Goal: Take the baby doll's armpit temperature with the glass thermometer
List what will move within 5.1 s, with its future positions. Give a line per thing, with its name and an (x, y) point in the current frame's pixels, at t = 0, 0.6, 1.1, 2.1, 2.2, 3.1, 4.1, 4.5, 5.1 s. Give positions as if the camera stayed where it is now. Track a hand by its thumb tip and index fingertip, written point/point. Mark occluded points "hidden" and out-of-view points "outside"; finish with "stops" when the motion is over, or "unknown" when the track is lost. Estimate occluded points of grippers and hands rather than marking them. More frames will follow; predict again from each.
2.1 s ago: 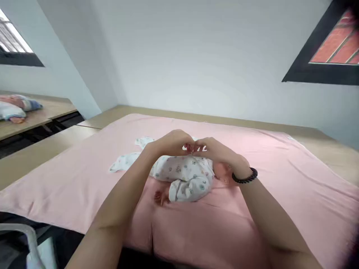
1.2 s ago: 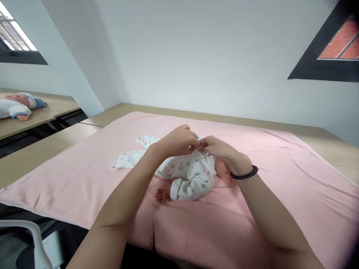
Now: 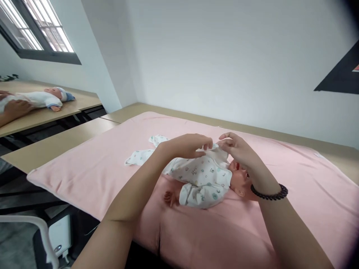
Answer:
white patterned baby shirt: (208, 175) (205, 177) (204, 177) (207, 184) (206, 180) (204, 178) (201, 184) (200, 186) (200, 183)
left hand: (204, 155)/(209, 154) (197, 153)/(197, 155) (193, 152)/(198, 154) (201, 165)/(209, 171) (201, 162)/(211, 167) (183, 166)/(187, 168) (194, 171)/(199, 165) (195, 170)/(194, 162) (185, 145)/(184, 128)
right hand: (220, 147)/(220, 141) (207, 158)/(200, 158) (203, 156)/(196, 157) unknown

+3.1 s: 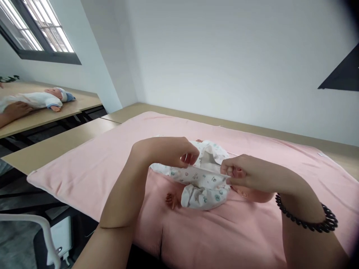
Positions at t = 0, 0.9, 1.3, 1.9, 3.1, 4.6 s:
glass thermometer with blue end: (242, 157) (242, 157) (242, 157) (242, 157) (248, 142) (219, 152)
white patterned baby shirt: (205, 177) (203, 183) (202, 185) (202, 182) stops
left hand: (185, 165)/(188, 167) (196, 170)/(200, 163) (196, 169)/(195, 161) (186, 144)/(185, 126) unknown
right hand: (228, 181)/(229, 181) (225, 174)/(226, 178) (223, 170)/(230, 175) (244, 145)/(249, 135) (254, 146)/(255, 146) (223, 153)/(221, 155)

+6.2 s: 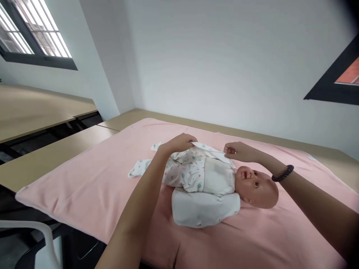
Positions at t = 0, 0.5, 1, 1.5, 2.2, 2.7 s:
white patterned baby shirt: (208, 189) (209, 187) (211, 172) (211, 177) (215, 182) (211, 180)
left hand: (192, 146)/(196, 149) (185, 167)/(186, 165) (203, 221)/(205, 213) (206, 211)/(202, 202) (187, 172)/(192, 172) (186, 159)/(182, 160)
right hand: (226, 156)/(227, 155) (230, 174)/(235, 179) (227, 212)/(225, 217) (225, 216)/(226, 219) (244, 179)/(242, 183) (233, 170)/(237, 172)

